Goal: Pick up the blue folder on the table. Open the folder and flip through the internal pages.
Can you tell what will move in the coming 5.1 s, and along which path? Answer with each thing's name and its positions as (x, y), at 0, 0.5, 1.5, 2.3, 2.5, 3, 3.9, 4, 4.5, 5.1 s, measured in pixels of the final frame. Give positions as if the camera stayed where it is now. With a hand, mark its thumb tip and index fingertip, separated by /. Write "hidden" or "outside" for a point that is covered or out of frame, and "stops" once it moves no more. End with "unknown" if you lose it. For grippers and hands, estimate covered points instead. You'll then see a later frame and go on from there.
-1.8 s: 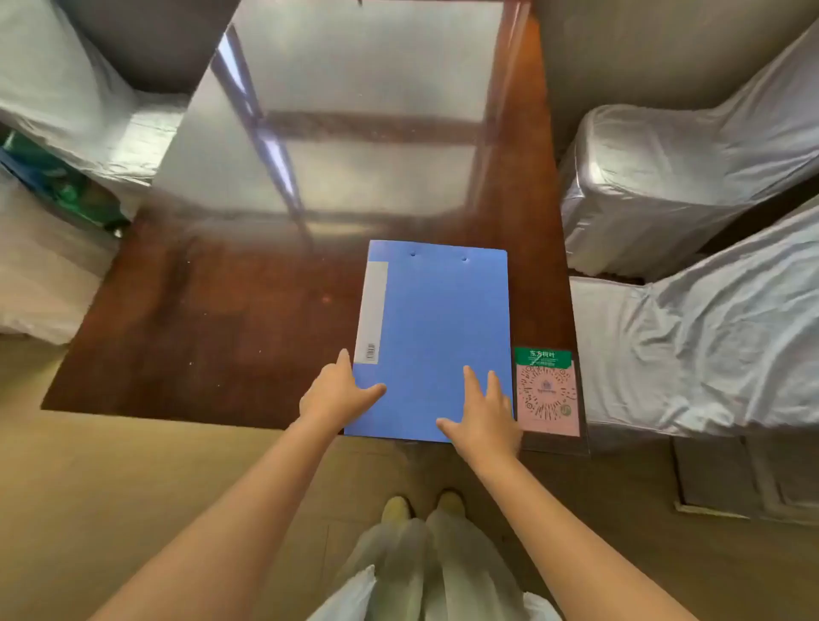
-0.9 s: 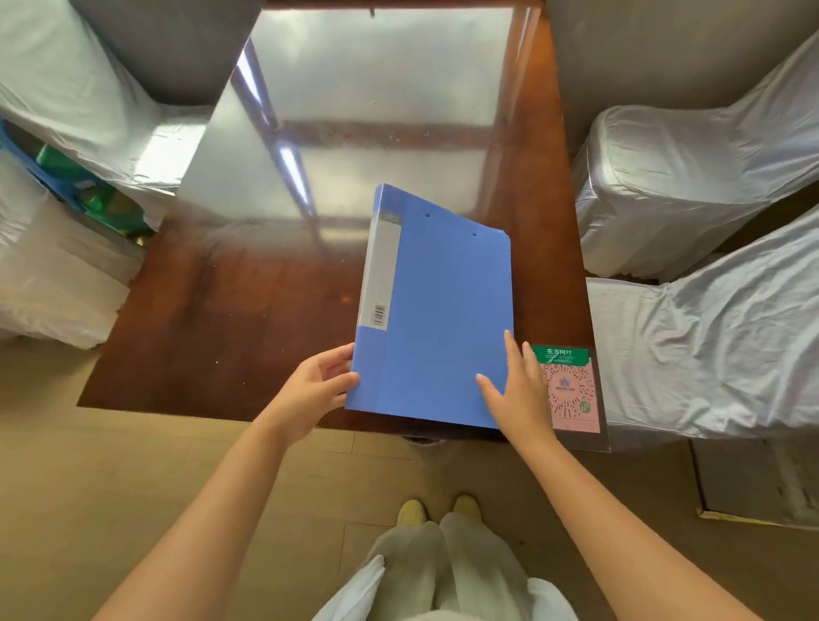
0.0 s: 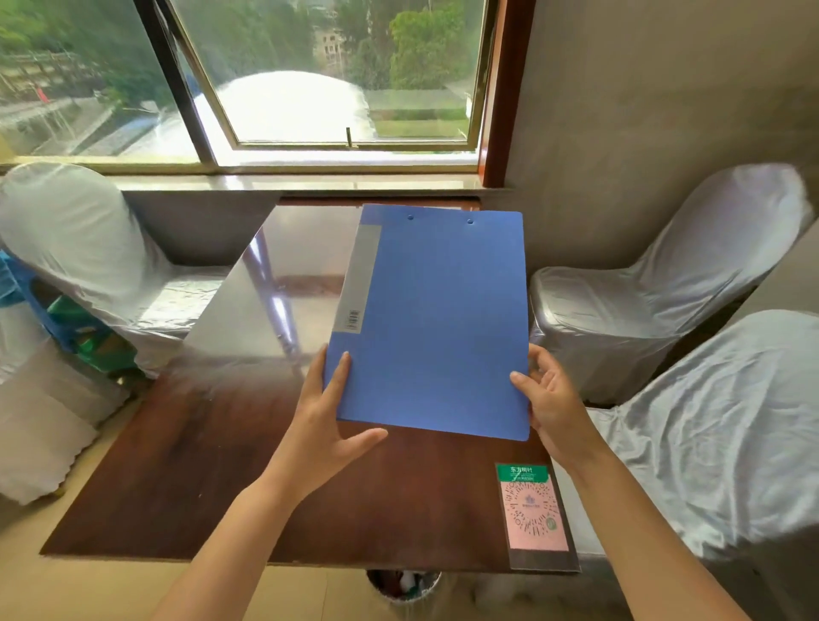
blue plastic folder: (434, 318) (440, 326) (358, 309) (363, 315) (370, 321) (359, 320) (346, 316) (349, 315) (361, 323) (354, 327)
paper drink menu pages: hidden (447, 402) (483, 316) (459, 303) (438, 320) (406, 318) (391, 313) (397, 312) (416, 316) (409, 324)
left hand: (374, 432)/(347, 349) (359, 381)/(338, 340) (359, 425)/(355, 391) (384, 432)/(379, 395) (380, 439)/(375, 406) (357, 444)/(353, 405) (343, 437)/(341, 396) (349, 438)/(346, 396) (367, 445)/(368, 402) (363, 446)/(358, 407)
right hand: (508, 367)/(503, 345) (515, 359)/(508, 347) (552, 385)/(586, 314) (357, 421)/(370, 354) (328, 463)/(338, 384) (552, 387)/(588, 312) (557, 356)/(564, 332) (584, 342)/(583, 295) (361, 414)/(369, 348) (532, 382)/(544, 320)

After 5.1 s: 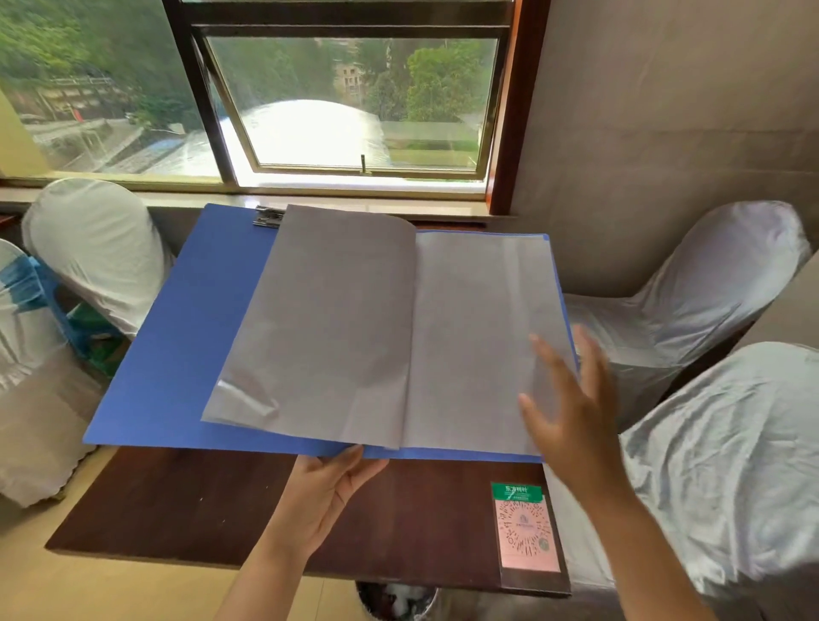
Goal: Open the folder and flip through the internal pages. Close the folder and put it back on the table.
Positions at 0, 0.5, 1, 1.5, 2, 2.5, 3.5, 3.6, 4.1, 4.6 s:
blue plastic folder: (358, 338) (356, 331) (352, 328) (367, 331) (367, 336) (357, 337) (383, 338) (410, 341) (430, 350) (424, 377)
paper drink menu pages: (409, 337) (398, 328) (397, 323) (417, 325) (424, 334) (399, 336) (389, 344) (416, 347) hidden hidden
left hand: (361, 449)/(359, 412) (349, 443)/(347, 405) (353, 437)/(347, 395) (370, 442)/(360, 390) (372, 445)/(358, 392) (346, 448)/(339, 401) (307, 412)/(329, 400) (324, 407)/(345, 401) (334, 409)/(341, 382) (335, 427)/(345, 409)
right hand: (522, 396)/(534, 337) (560, 410)/(551, 388) (583, 338)/(565, 309) (373, 383)/(374, 331) (357, 424)/(352, 375) (551, 388)/(556, 350) (525, 396)/(533, 354) (527, 394)/(533, 353) (533, 389)/(524, 354) (508, 424)/(508, 409)

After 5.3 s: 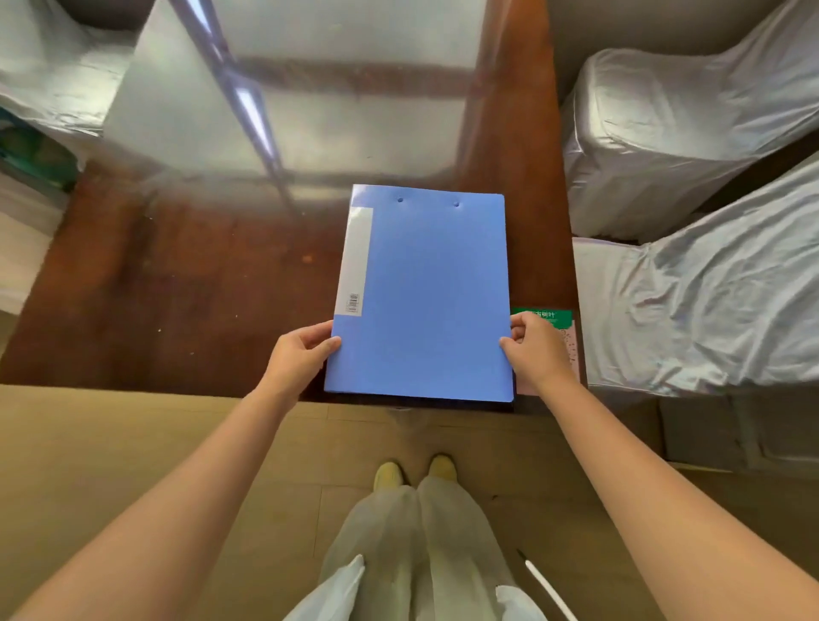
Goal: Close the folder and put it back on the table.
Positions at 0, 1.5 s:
left hand: (335, 339)/(339, 323) (374, 417)/(383, 373)
right hand: (502, 334)/(503, 325) (465, 413)/(463, 364)

